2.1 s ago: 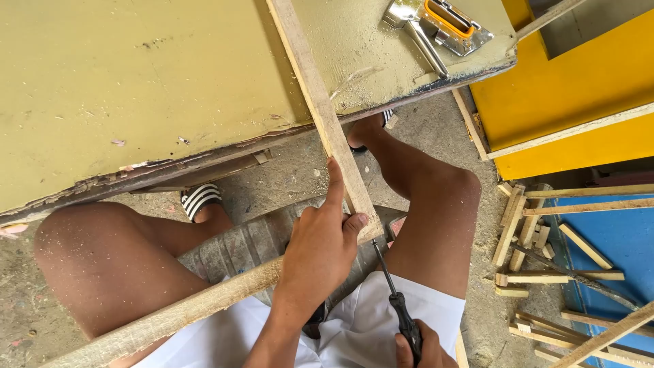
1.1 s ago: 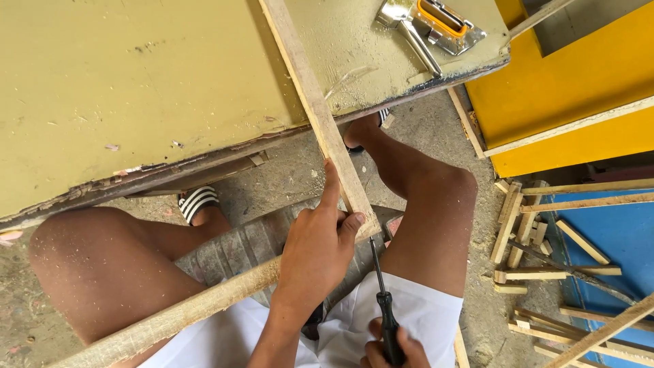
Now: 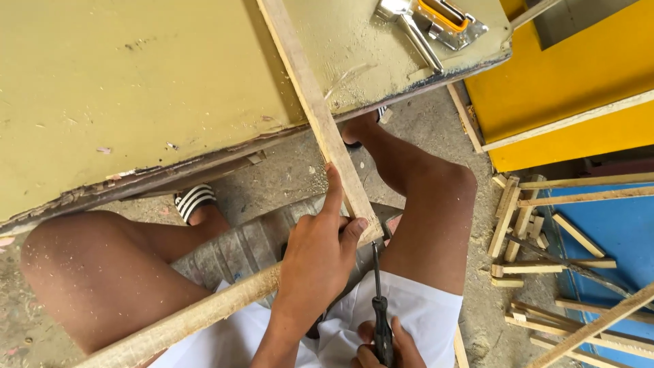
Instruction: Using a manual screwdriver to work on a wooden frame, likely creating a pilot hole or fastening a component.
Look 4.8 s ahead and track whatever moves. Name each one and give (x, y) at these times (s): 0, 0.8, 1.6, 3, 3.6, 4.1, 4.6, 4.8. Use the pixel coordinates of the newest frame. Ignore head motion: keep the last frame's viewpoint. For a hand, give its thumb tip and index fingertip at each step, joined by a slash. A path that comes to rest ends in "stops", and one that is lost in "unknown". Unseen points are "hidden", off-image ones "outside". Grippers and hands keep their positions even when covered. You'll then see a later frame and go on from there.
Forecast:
black-handled screwdriver: (380, 306) (393, 302) (387, 302) (388, 299) (389, 298) (391, 299) (386, 297) (386, 295)
left hand: (361, 223)/(335, 169) (362, 221)/(336, 171) (361, 218)/(332, 170) (357, 221)/(330, 169) (358, 222)/(333, 170) (358, 222)/(334, 171) (361, 223)/(337, 174) (357, 222)/(339, 182)
right hand: (394, 324)/(378, 334) (407, 315)/(402, 346) (398, 325)/(385, 331) (397, 319)/(387, 323) (393, 336)/(386, 322) (404, 321)/(386, 327) (395, 308)/(397, 331) (400, 330)/(387, 316)

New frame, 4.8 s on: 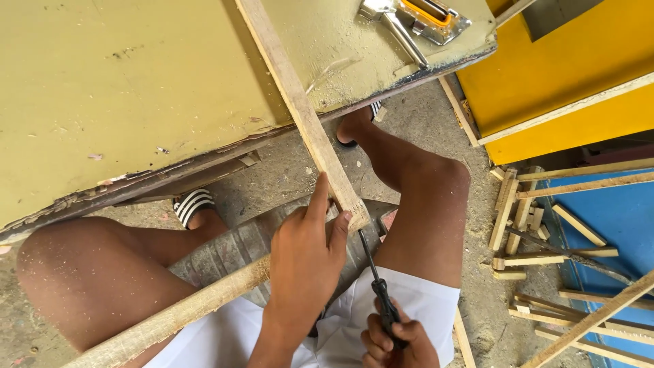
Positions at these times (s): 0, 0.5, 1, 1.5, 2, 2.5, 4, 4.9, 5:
black-handled screwdriver: (380, 288) (384, 291) (389, 294) (391, 290) (384, 290) (392, 289) (395, 283) (386, 283) (386, 281)
left hand: (344, 216)/(325, 177) (382, 290)/(395, 285) (389, 289)/(395, 281) (392, 285)/(394, 286) (395, 285)/(371, 285) (395, 280)/(399, 271) (400, 276)/(389, 275) (395, 270)/(383, 281) (395, 269)/(378, 280)
right hand: (394, 322)/(381, 309) (390, 324)/(388, 307) (390, 337)/(400, 326) (400, 333)/(394, 323) (400, 329)/(385, 332) (403, 325)/(402, 320) (412, 323)/(418, 315) (408, 312)/(393, 318) (412, 310)/(386, 322)

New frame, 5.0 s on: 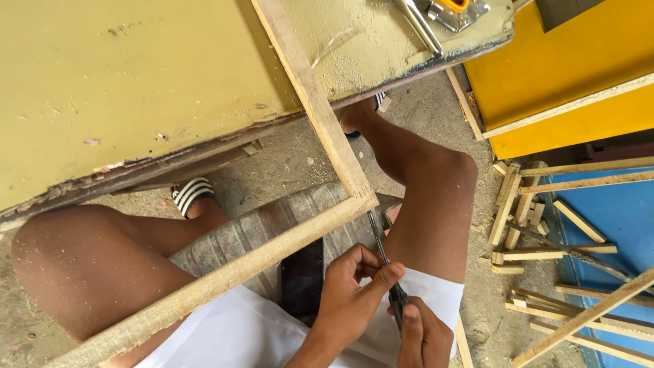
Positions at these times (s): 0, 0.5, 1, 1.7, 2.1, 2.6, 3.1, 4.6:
black-handled screwdriver: (391, 276) (396, 277) (397, 271) (394, 264) (399, 266) (396, 262) (390, 265) (393, 270)
left hand: (402, 264)/(383, 275) (401, 266)/(401, 258) (397, 265)/(406, 261) (401, 260)/(390, 262) (395, 259)/(398, 253) (366, 215)/(357, 192) (357, 202)/(338, 193) (349, 221)/(336, 194)
right hand: (417, 305)/(390, 316) (405, 309)/(401, 312) (416, 295)/(403, 314) (416, 286)/(402, 317) (400, 295)/(408, 284) (400, 290)/(404, 280) (412, 275)/(406, 309) (397, 295)/(403, 302)

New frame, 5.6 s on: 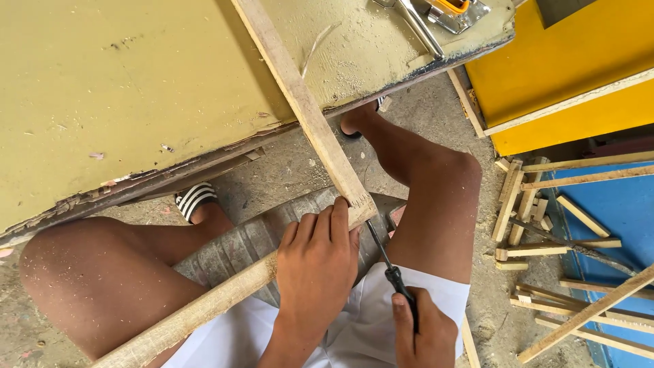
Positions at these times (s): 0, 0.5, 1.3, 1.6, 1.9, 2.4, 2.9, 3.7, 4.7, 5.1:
black-handled screwdriver: (394, 276) (390, 278) (394, 273) (387, 272) (396, 268) (390, 272) (395, 267) (380, 276) (387, 270) (380, 258)
left hand: (353, 228)/(342, 201) (356, 224)/(345, 201) (356, 221)/(343, 199) (358, 217)/(344, 197) (359, 219)/(342, 196) (365, 216)/(342, 196) (360, 218)/(340, 197) stops
right hand: (399, 298)/(400, 298) (402, 276)/(398, 313) (412, 280)/(398, 311) (403, 282)/(404, 307) (402, 296)/(406, 288) (403, 279)/(399, 305) (406, 293)/(406, 284) (391, 282)/(388, 305) (395, 259)/(389, 288) (385, 265)/(388, 297)

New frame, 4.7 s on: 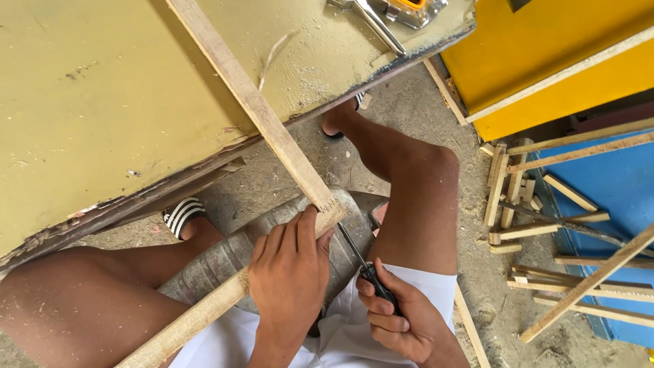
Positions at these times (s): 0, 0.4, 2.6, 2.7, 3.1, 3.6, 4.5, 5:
black-handled screwdriver: (369, 272) (360, 261) (398, 162) (410, 154) (429, 66) outside outside (213, 360)
wooden frame: (284, 146) (283, 144) (302, 76) (326, 68) (330, 39) (291, 62) (230, 259) (225, 259)
right hand: (377, 260)/(373, 290) (365, 269)/(371, 299) (376, 172)/(367, 154) (387, 156)/(384, 161) (403, 84)/(408, 81) outside outside outside

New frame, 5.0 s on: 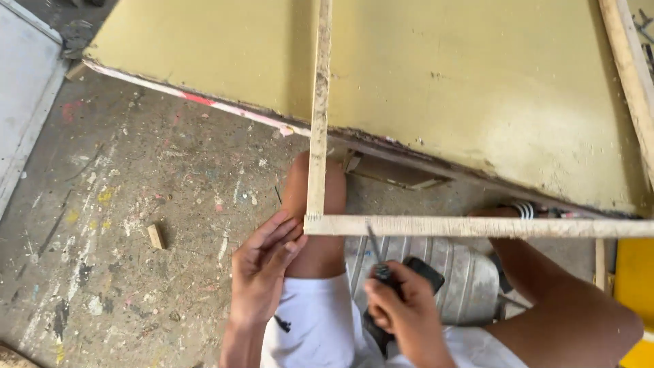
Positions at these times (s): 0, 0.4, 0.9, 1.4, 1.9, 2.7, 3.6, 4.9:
black-handled screwdriver: (382, 270) (341, 262) (332, 298) (327, 279) (325, 279) (320, 278) (325, 270) (340, 313)
wooden frame: (450, 227) (450, 227) (450, 227) (450, 227) (435, 222) (433, 222) (437, 217) (424, 219)
small dark screw: hidden (320, 257) hidden hidden hidden hidden hidden (303, 252)
left hand: (290, 248)/(284, 215) (311, 256)/(321, 262) (312, 235)/(323, 237) (292, 183)/(297, 181) (335, 110)/(341, 115) (334, 113)/(339, 115) (332, 115)/(337, 115) (301, 252)/(313, 251)
right hand: (368, 282)/(374, 291) (321, 268)/(325, 283) (326, 309)/(325, 296) (320, 286)/(317, 278) (320, 287)/(321, 284) (325, 282)/(311, 294) (320, 271)/(325, 277) (333, 326)/(339, 301)

